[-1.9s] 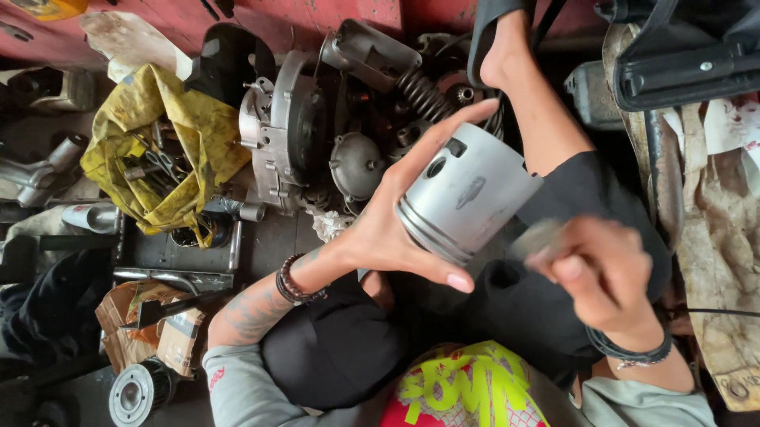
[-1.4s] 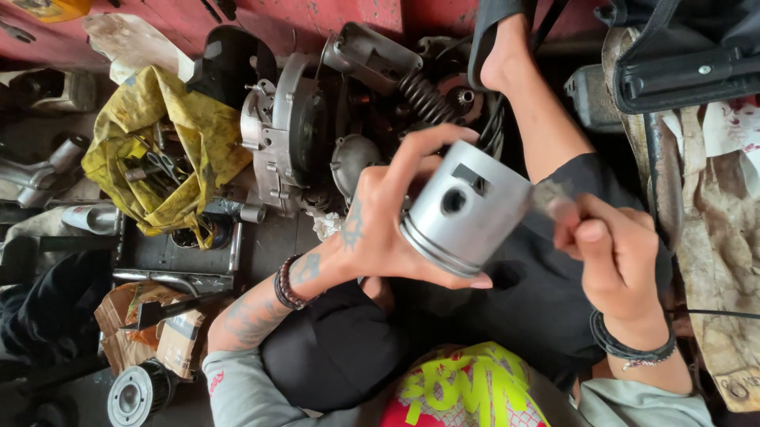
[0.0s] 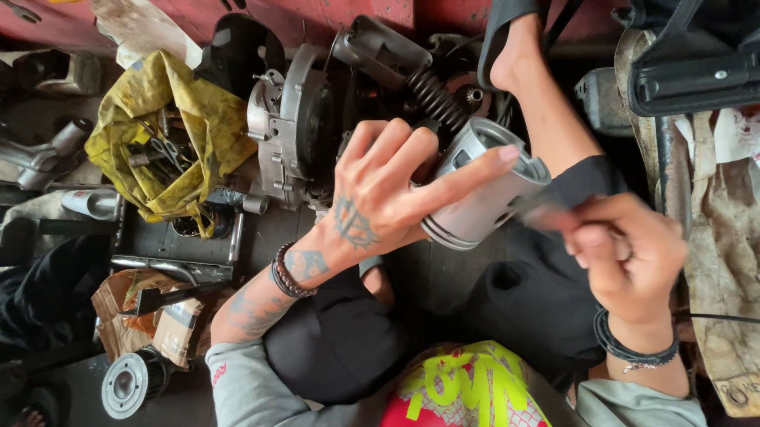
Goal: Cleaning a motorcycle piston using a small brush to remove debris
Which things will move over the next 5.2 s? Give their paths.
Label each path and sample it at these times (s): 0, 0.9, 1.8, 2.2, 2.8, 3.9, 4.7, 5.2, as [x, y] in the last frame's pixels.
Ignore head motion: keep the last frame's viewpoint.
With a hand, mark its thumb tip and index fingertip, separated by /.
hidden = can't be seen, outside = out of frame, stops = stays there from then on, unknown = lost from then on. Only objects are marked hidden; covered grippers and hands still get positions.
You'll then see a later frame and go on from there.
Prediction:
silver motorcycle piston: [484, 186] [488, 192] [499, 191] [489, 190] [492, 210] [473, 182] [462, 177] [475, 170]
red-handled wire brush: [570, 223] [535, 249] [553, 263] [540, 246] [546, 266] [540, 242] [531, 237] [525, 234]
left hand: [476, 172]/[505, 150] [508, 244]/[487, 132] [499, 283]/[488, 123] [507, 221]/[477, 124] [497, 261]/[474, 135] [487, 245]/[496, 95] [447, 148]/[483, 130] [485, 176]/[472, 120]
right hand: [586, 223]/[572, 230] [536, 248]/[512, 259] [561, 258]/[525, 264] [544, 243]/[513, 250] [558, 260]/[542, 270] [555, 243]/[535, 245] [549, 235]/[533, 225] [536, 234]/[523, 219]

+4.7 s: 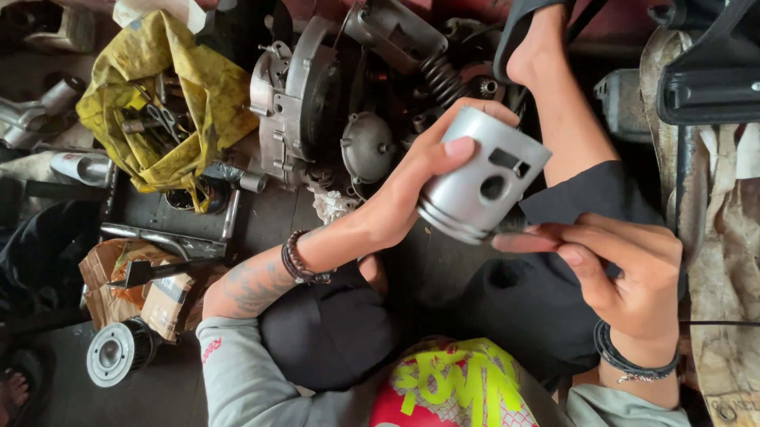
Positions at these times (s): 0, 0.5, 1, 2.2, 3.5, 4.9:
silver motorcycle piston: [482, 174] [495, 168] [478, 180] [480, 146] [502, 190] [506, 161]
red-handled wire brush: [544, 242] [538, 239] [548, 246] [544, 228] [583, 229] [645, 280]
left hand: [472, 143]/[507, 126] [506, 175]/[496, 113] [452, 132]/[524, 144] [438, 100]/[550, 134] [497, 178]/[528, 136] [509, 172]/[544, 164]
right hand: [565, 242]/[546, 229] [551, 240]/[537, 222] [566, 247]/[548, 224] [556, 234]/[554, 219] [599, 236]/[594, 240] [677, 324]/[643, 283]

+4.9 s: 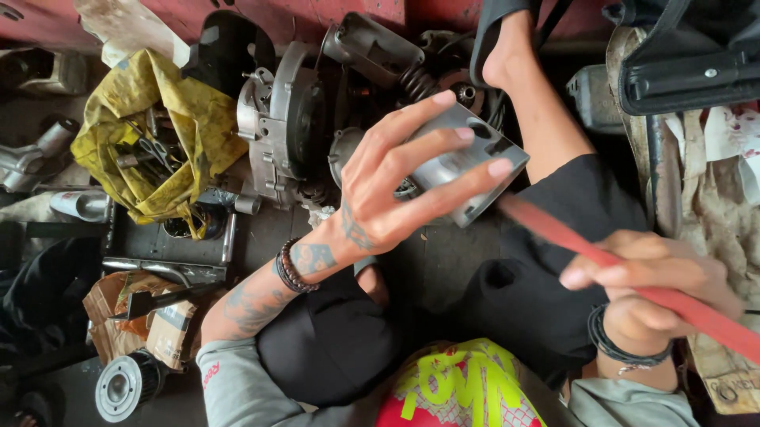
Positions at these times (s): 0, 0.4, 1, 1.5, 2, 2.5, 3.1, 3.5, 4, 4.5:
silver motorcycle piston: [465, 164] [495, 184] [481, 177] [483, 177] [483, 180] [487, 176] [463, 182] [488, 204] [476, 198] [470, 196]
red-handled wire brush: [617, 267] [597, 274] [629, 282] [604, 284] [590, 285] [580, 287] [641, 268] [589, 277] [641, 244] [555, 275]
left hand: [470, 174]/[500, 164] [517, 222]/[541, 204] [488, 208]/[509, 200] [486, 206]/[508, 200] [500, 216]/[510, 200] [519, 210]/[534, 188] [474, 208]/[484, 129] [494, 223]/[532, 170] [483, 218]/[511, 160] [466, 198]/[509, 162]
right hand: [650, 307]/[616, 270] [563, 271]/[533, 228] [660, 311]/[582, 263] [595, 295]/[555, 243] [564, 285]/[537, 232] [561, 301]/[522, 241] [667, 276]/[702, 243] [545, 258]/[536, 257] [693, 252]/[691, 253] [542, 265]/[517, 242]

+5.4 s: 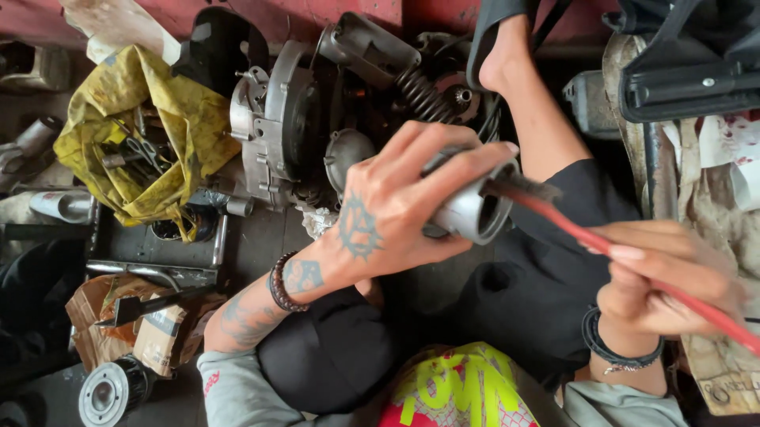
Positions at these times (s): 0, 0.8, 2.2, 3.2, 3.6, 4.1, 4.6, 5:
silver motorcycle piston: [465, 196] [444, 190] [470, 208] [463, 205] [469, 221] [492, 217] [492, 215] [485, 209]
red-handled wire brush: [620, 255] [552, 282] [539, 266] [556, 230] [619, 193] [601, 215] [528, 260] [567, 236]
left hand: [474, 206]/[505, 149] [411, 132]/[427, 176] [452, 244]/[511, 156] [436, 199]/[510, 146] [447, 215]/[521, 141] [499, 299]/[496, 133] [531, 274]/[512, 131] [492, 264]/[488, 130]
right hand: [624, 258]/[628, 250] [569, 325]/[569, 290] [547, 270]/[546, 257] [568, 245]/[557, 240] [629, 211]/[632, 195] [611, 221]/[607, 219] [529, 260]/[531, 259] [577, 245]/[566, 226]

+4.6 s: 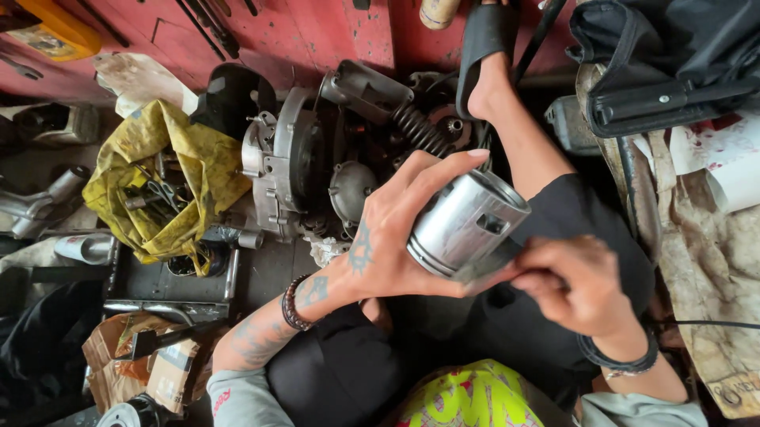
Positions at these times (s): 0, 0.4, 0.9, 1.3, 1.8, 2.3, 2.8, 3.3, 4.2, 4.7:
silver motorcycle piston: [468, 225] [464, 222] [468, 214] [460, 201] [452, 203] [456, 205] [458, 195] [415, 214] [443, 211] [456, 214]
red-handled wire brush: [517, 270] [549, 246] [509, 267] [537, 240] [544, 232] [509, 257] [515, 246] [550, 240] [541, 227] [586, 216]
left hand: [509, 277]/[476, 154] [476, 272]/[459, 154] [497, 246]/[479, 166] [454, 198]/[485, 175] [456, 225]/[463, 159] [494, 253]/[445, 147] [454, 252]/[443, 150] [405, 229]/[401, 220] [458, 217]/[460, 206] [463, 248]/[448, 171]
right hand: [517, 271]/[520, 270] [557, 253]/[549, 238] [515, 269]/[516, 262] [548, 245]/[549, 238] [558, 238]/[560, 234] [515, 259]/[518, 256] [524, 250]/[530, 243] [560, 253]/[581, 237] [552, 232]/[561, 229] [615, 249]/[589, 231]

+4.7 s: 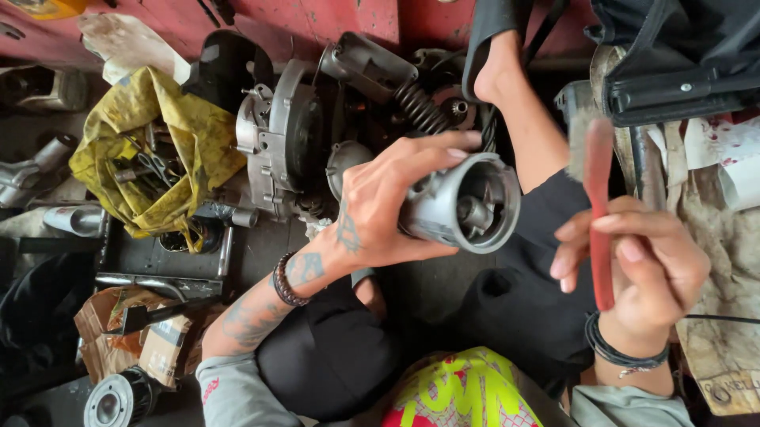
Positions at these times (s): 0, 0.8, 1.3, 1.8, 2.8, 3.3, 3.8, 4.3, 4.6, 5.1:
silver motorcycle piston: [463, 204] [480, 245] [464, 212] [462, 214] [476, 197] [475, 204] [476, 207] [497, 222] [493, 229] [488, 221]
red-handled wire brush: [597, 211] [633, 290] [579, 299] [601, 306] [552, 298] [589, 323] [627, 315] [637, 289] [624, 291] [636, 299]
left hand: [468, 241]/[457, 157] [463, 293]/[484, 189] [445, 211]/[475, 167] [441, 198]/[481, 178] [462, 167]/[485, 168] [463, 170]/[488, 176] [462, 178]/[498, 181] [486, 276]/[504, 186] [490, 268]/[507, 193] [499, 272]/[504, 183]
right hand: [625, 247]/[599, 227] [588, 290]/[542, 271] [545, 290]/[520, 260] [576, 306]/[542, 270] [522, 282]/[489, 251] [570, 317]/[525, 284] [658, 347]/[600, 300] [626, 282]/[571, 260] [579, 278]/[545, 255] [598, 271]/[561, 258]

